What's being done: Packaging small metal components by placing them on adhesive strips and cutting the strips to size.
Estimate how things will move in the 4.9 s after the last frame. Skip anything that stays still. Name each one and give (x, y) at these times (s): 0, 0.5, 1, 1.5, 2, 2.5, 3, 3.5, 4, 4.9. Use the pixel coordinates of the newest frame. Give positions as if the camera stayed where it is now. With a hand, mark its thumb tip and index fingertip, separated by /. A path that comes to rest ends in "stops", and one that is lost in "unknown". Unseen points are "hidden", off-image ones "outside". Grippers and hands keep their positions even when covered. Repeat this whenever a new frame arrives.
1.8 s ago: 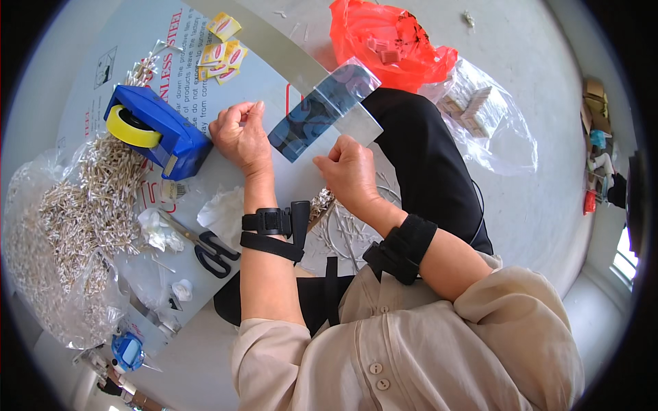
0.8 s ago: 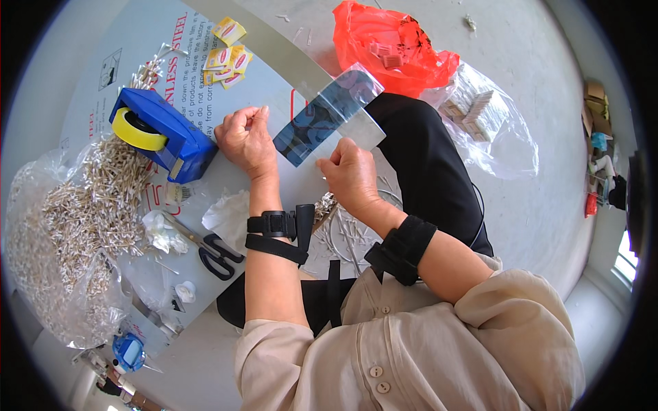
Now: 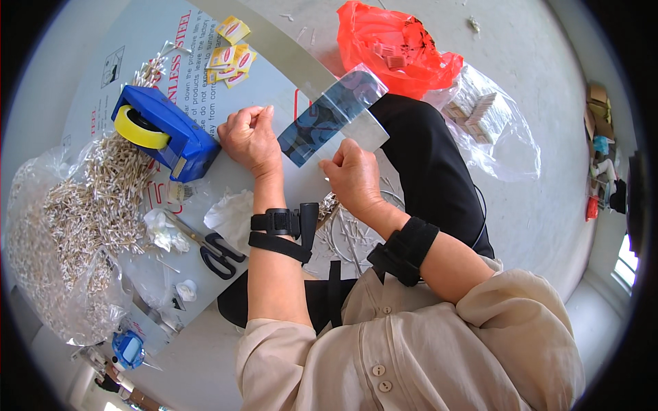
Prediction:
left hand: (271, 109)/(264, 112) (272, 110)/(265, 113) (267, 107)/(252, 112) (279, 128)/(262, 108) (306, 166)/(292, 122) (320, 194)/(323, 148) (325, 206)/(335, 161) (333, 188)/(294, 150) (331, 181)/(302, 133) (190, 184)/(170, 172)
right hand: (325, 163)/(341, 167) (327, 163)/(341, 167) (326, 163)/(342, 167) (327, 164)/(341, 166) (328, 162)/(341, 166) (330, 166)/(343, 168) (340, 177)/(351, 180) (348, 182)/(357, 184) (353, 207)/(362, 205) (235, 166)/(244, 169)

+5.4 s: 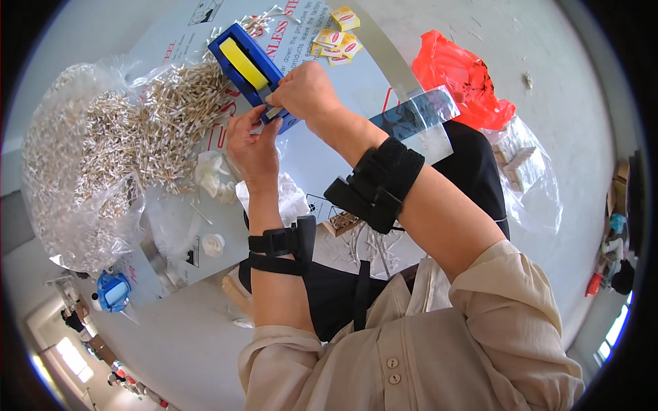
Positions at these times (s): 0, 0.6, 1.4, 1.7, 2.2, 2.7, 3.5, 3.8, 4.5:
strip of clear adhesive tape: (273, 105) (300, 149) (311, 169) (311, 170) (310, 171) (318, 169) (322, 175) stops
left hand: (279, 123)/(265, 108) (279, 122)/(262, 109) (278, 122)/(260, 108) (274, 122)/(259, 109) (263, 126)/(260, 125) (271, 108)/(272, 110) (267, 118)/(267, 115) (288, 158)/(292, 146) (265, 122)/(273, 128)
right hand: (271, 99)/(281, 99) (326, 184)/(343, 193) (349, 218)/(357, 232) (349, 221)/(354, 233) (348, 218)/(346, 227) (354, 218)/(354, 227) (357, 234)/(362, 244) (361, 230)/(361, 232) (362, 230)/(367, 237)

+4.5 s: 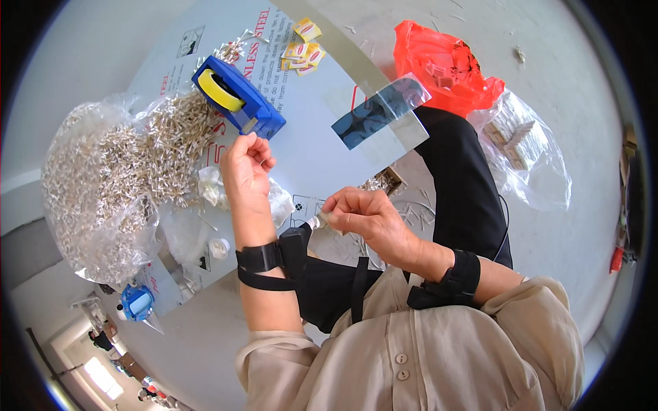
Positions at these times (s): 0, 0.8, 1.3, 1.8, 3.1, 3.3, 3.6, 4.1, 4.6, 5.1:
left hand: (247, 136)/(256, 140) (246, 148)/(247, 153) (207, 176)/(214, 183) (207, 182)/(204, 182) (196, 172)/(195, 176) (191, 163)/(192, 167) (248, 126)/(256, 132) (259, 133)/(256, 135) (256, 129)/(260, 133) (264, 131)/(260, 134)
right hand: (332, 219)/(340, 226) (336, 215)/(342, 226) (339, 215)/(344, 224) (342, 214)/(350, 225) (343, 214)/(352, 226) (342, 215)/(348, 225) (337, 219)/(344, 227) (341, 232)/(350, 240) (345, 233)/(352, 241) (346, 227)/(346, 231)

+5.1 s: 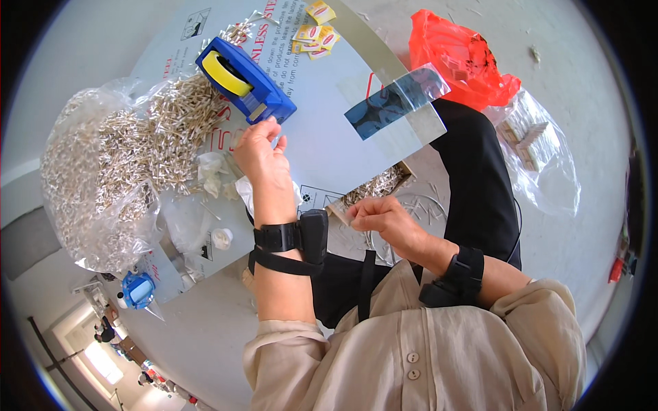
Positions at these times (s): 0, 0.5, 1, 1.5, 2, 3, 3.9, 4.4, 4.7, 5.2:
strip of clear adhesive tape: (308, 166) (343, 152) (350, 139) (355, 133) (355, 130) (355, 128) (355, 127) (357, 128) stops
left hand: (270, 118)/(265, 122) (307, 97)/(303, 97) (320, 89)/(317, 90) (330, 88)/(324, 88) (330, 86)/(323, 84) (330, 85)/(323, 85) (330, 85)/(323, 85) (331, 88)/(323, 86) (334, 94)/(326, 90) (336, 95)/(328, 91)
right hand: (354, 223)/(354, 227) (378, 205)/(383, 214) (381, 187)/(387, 200) (383, 179)/(388, 194) (383, 172)/(393, 191) (380, 169)/(387, 186) (380, 167)/(387, 184) (380, 168)/(387, 185) (381, 169)/(391, 190) (381, 171)/(393, 192)

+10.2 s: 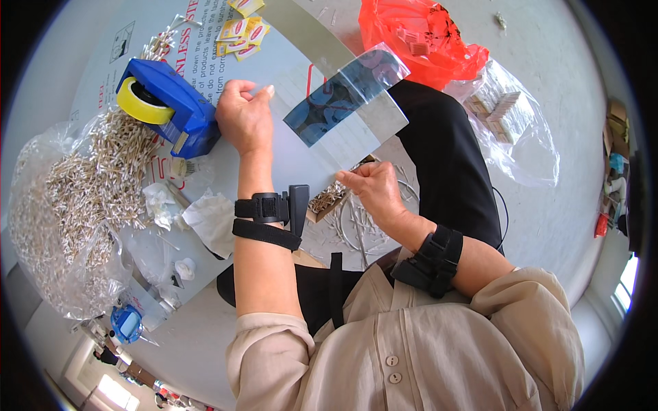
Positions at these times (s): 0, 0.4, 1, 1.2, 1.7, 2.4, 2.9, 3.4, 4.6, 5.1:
strip of clear adhesive tape: (304, 132) (306, 131) (305, 133) (308, 133) (305, 134) (308, 134) (310, 134) (311, 133) (321, 137) (324, 132)
left hand: (266, 90)/(254, 90) (266, 117)/(269, 92) (304, 141)/(285, 100) (312, 155)/(294, 108) (338, 194)/(333, 144) (338, 205)/(337, 154) (333, 204)/(334, 192) (340, 173)/(343, 173) (357, 165)/(356, 163) (351, 167)/(349, 168)
right hand: (337, 172)/(354, 192) (338, 173)/(352, 191) (336, 175)/(350, 190) (337, 174)/(350, 189) (338, 178)/(351, 190) (342, 183)/(352, 191) (346, 184)/(355, 192) (350, 184)/(357, 191) (258, 187)/(264, 178) (349, 156)/(371, 138)

